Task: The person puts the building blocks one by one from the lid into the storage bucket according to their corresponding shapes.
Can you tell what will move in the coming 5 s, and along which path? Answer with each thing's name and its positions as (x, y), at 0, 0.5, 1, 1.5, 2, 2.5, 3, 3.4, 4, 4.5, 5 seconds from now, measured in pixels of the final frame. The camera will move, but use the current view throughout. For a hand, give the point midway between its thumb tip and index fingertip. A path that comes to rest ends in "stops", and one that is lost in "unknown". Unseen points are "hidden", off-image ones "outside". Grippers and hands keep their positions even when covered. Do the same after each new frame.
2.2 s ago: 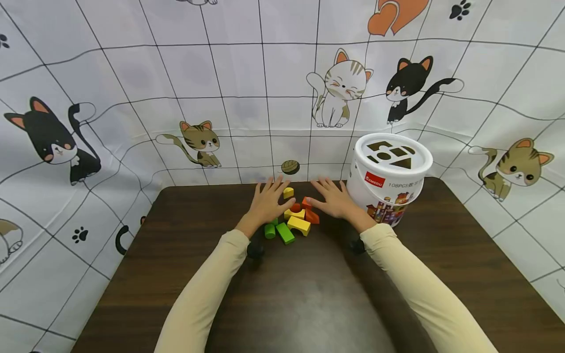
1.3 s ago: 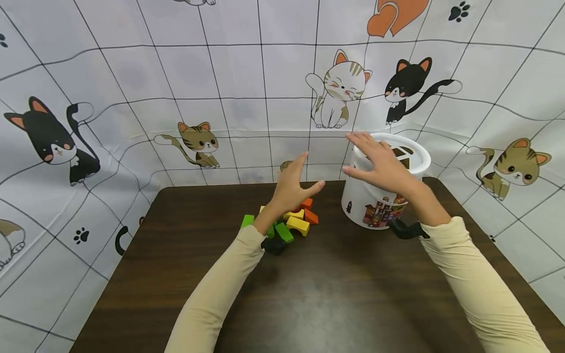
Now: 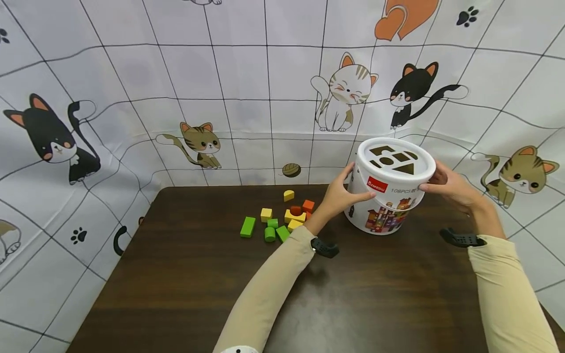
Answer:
white shape-sorter bucket: (388, 186) (377, 186) (363, 187) (358, 188) stops
yellow arch block: (295, 226) (295, 226) (295, 226) (295, 226) (295, 226) (295, 226) (295, 226) (295, 226) (303, 229) stops
left hand: (358, 177) (348, 175) (333, 176) (328, 176) (326, 176) (316, 191) (300, 213) (299, 222) (300, 227) (304, 227) (301, 230)
right hand: (414, 172) (402, 173) (387, 173) (380, 173) (381, 168) (383, 162) (381, 162) stops

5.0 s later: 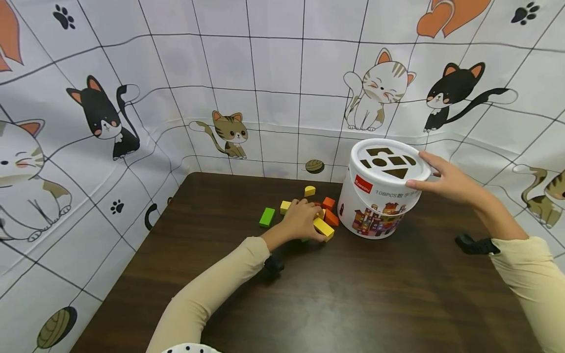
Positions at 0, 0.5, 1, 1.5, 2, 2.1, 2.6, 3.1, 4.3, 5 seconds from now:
yellow arch block: (323, 228) (322, 228) (325, 229) (328, 228) (329, 212) (328, 205) (328, 165) (350, 142) (374, 141) (378, 145)
left hand: (320, 227) (316, 226) (319, 227) (322, 227) (321, 213) (320, 207) (319, 170) (340, 148) (362, 145) (366, 148)

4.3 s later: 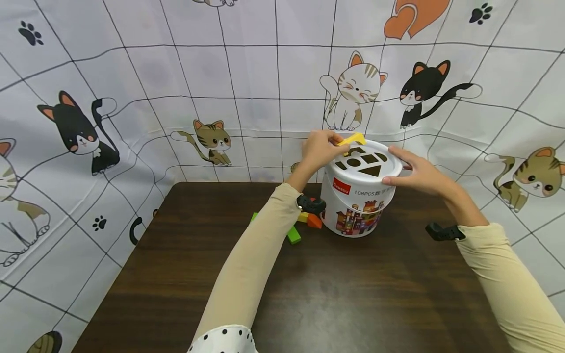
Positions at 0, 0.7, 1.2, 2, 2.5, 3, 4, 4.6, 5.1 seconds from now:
left hand: (342, 145) (346, 148) (346, 148) (346, 147) (339, 146) (310, 162) (302, 209) stops

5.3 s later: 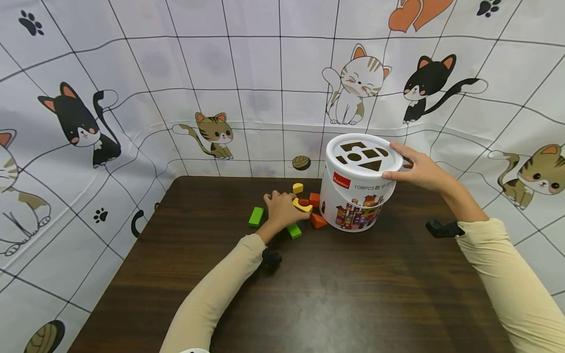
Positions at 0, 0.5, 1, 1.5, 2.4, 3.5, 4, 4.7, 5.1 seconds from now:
yellow arch block: (302, 207) (297, 205) (296, 205) (296, 204) (292, 197) (315, 134) (343, 132) (354, 134) (354, 136)
left hand: (299, 204) (295, 205) (296, 203) (297, 202) (288, 200) (309, 137) (334, 135) (346, 137) (347, 139)

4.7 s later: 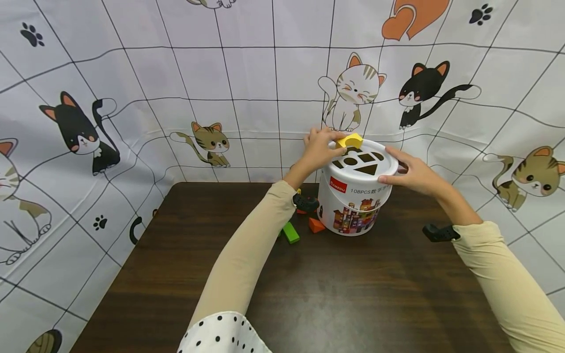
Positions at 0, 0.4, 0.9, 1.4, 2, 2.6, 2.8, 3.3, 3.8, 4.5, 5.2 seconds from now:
orange triangle block: (316, 226) (316, 226) (316, 226) (316, 226) (316, 226) (316, 226) (316, 226) (316, 226) (317, 230) (317, 224) (317, 183)
left hand: (342, 143) (344, 144) (343, 146) (340, 142) (325, 150) (313, 192) (313, 207) (312, 227) (314, 230) (315, 225) (316, 185)

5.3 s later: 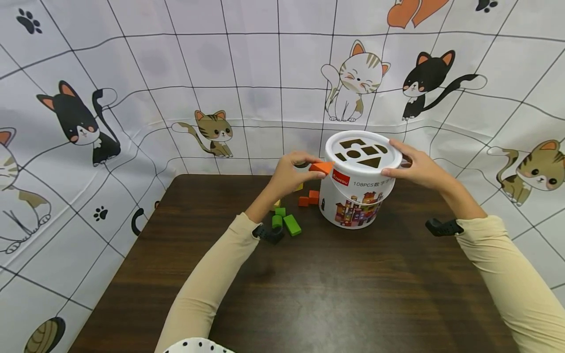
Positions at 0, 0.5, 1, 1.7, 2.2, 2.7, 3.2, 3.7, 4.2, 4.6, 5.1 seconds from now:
orange triangle block: (322, 168) (348, 148) (367, 151) (374, 155) (373, 157) hidden hidden hidden hidden hidden hidden
left hand: (320, 170) (345, 151) (363, 153) (369, 154) (368, 157) (364, 150) (343, 144) (317, 154) (311, 176) (312, 186) (314, 191)

